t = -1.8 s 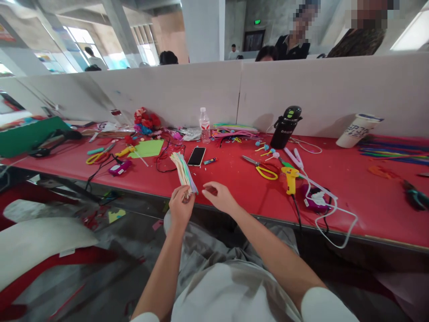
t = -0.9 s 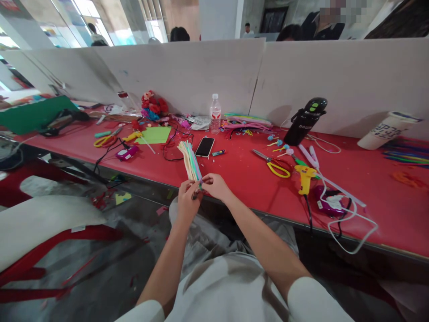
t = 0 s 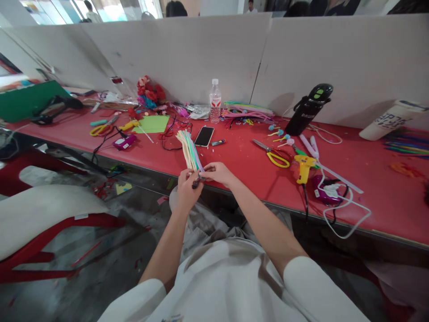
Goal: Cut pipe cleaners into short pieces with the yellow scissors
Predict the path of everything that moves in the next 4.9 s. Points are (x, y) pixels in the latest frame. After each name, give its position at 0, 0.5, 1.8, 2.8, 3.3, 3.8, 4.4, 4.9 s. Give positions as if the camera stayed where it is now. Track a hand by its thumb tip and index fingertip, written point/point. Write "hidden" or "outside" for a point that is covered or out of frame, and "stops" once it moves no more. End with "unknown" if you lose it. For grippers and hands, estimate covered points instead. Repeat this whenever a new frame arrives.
bundle of green and cream pipe cleaners: (191, 153) (190, 154) (176, 146) stops
light purple pipe cleaners: hidden hidden hidden (243, 122) (251, 123) (245, 131) (243, 134) (242, 136)
left hand: (200, 182)/(201, 170) (203, 178)/(199, 170) (233, 130)/(233, 130) (246, 118)/(250, 119) (248, 119)/(255, 126) (258, 126)/(259, 124) (254, 131)/(253, 135) (257, 134)/(254, 140)

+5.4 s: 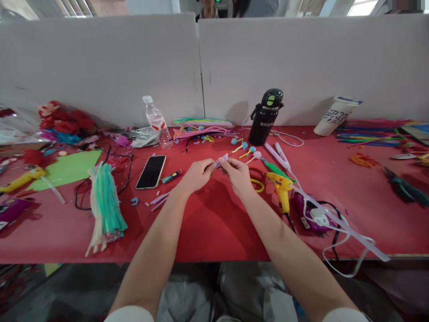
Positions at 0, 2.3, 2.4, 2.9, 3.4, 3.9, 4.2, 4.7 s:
light purple pipe cleaners: (192, 180) (177, 195) (176, 196) (202, 171) stops
right hand: (222, 159)/(219, 163) (212, 164)/(211, 171) (212, 164)/(211, 170) (219, 161)/(215, 165) (215, 165)/(215, 159) (218, 161)/(221, 157) (214, 166)/(213, 165) (217, 164)/(214, 168)

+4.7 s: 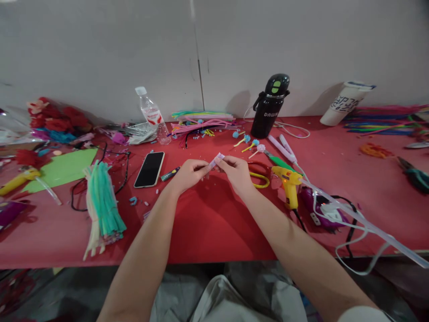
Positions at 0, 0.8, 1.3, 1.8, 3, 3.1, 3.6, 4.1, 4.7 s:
light purple pipe cleaners: (205, 168) (199, 172) (200, 173) (186, 179) (167, 179) stops
yellow scissors: (255, 176) (255, 176) (255, 176) (255, 176) (230, 171) (226, 171) (227, 178) (232, 176) (237, 166)
left hand: (212, 168)/(210, 177) (212, 170)/(208, 179) (211, 169)/(209, 177) (208, 167)/(206, 175) (187, 153)/(190, 159) (186, 152)/(190, 159) (192, 153)/(194, 162) stops
right hand: (218, 160)/(215, 165) (214, 164)/(214, 168) (213, 164)/(213, 171) (215, 163)/(214, 164) (226, 173)/(238, 177) (222, 174)/(236, 178) (221, 180)/(237, 183) (227, 183)/(241, 184) (234, 163)/(241, 181)

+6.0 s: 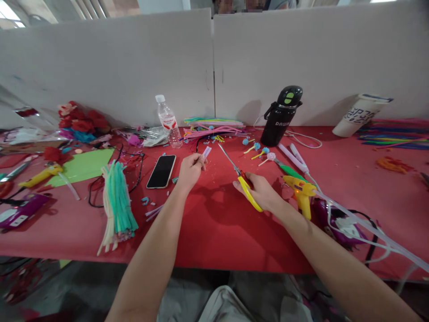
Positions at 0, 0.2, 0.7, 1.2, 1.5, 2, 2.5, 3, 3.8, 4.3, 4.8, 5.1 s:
light purple pipe cleaners: (184, 181) (183, 180) (185, 182) (187, 183) (187, 183) (186, 192) (189, 198) (192, 196) (193, 195) stops
left hand: (205, 157)/(206, 164) (204, 157)/(206, 164) (207, 158)/(209, 165) (211, 159)/(211, 168) (212, 160)/(212, 169) (218, 169)/(215, 179) (219, 173)/(216, 179) stops
right hand: (235, 184)/(245, 187) (235, 187)/(245, 188) (234, 186)/(246, 190) (234, 186)/(246, 191) (234, 187)/(247, 192) (235, 196)/(255, 206) (234, 191)/(254, 204) (234, 191)/(249, 199) stops

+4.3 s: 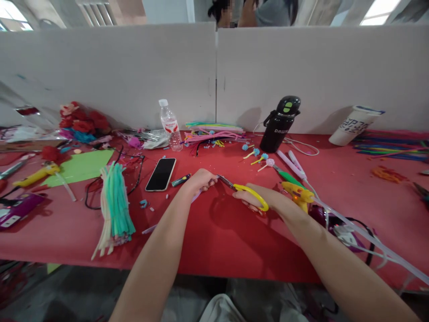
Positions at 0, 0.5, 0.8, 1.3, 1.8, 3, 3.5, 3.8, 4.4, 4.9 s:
light purple pipe cleaners: (194, 198) (194, 198) (194, 197) (193, 200) (197, 206) (190, 196) (188, 197) (189, 196) (188, 190) (189, 191)
yellow scissors: (241, 189) (240, 188) (241, 188) (243, 186) (255, 174) (237, 155) (237, 156) (236, 159) (243, 190) (248, 195)
left hand: (218, 179)/(216, 182) (219, 178)/(216, 182) (219, 179)/(216, 182) (219, 172)/(216, 181) (236, 186)/(233, 196) (217, 172)/(215, 182) (217, 172)/(215, 182) (216, 173)/(215, 182) (209, 171)/(209, 180) (209, 173)/(210, 180)
right hand: (233, 195)/(250, 204) (232, 195)/(246, 203) (231, 194)/(247, 204) (235, 189)/(249, 203) (236, 180)/(244, 185) (236, 157)/(244, 153) (238, 157)/(244, 151) (235, 161)/(243, 156) (245, 193)/(253, 194) (248, 199)/(261, 198)

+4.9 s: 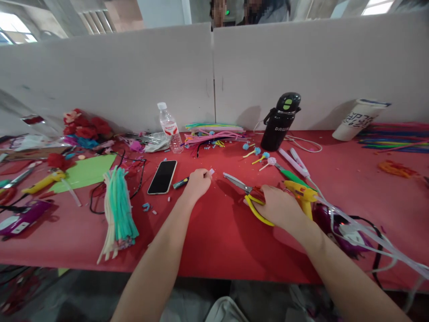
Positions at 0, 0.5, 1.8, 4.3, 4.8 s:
light purple pipe cleaners: (190, 193) (192, 194) (205, 207) (198, 203) (198, 202)
yellow scissors: (249, 195) (245, 191) (256, 181) hidden (245, 195)
left hand: (210, 175)/(211, 181) (214, 176)/(216, 182) (240, 193)/(235, 202) (222, 186)/(219, 187) (221, 186)/(218, 187)
right hand: (250, 199)/(263, 198) (239, 196)/(254, 195) (241, 188)/(249, 186) unknown

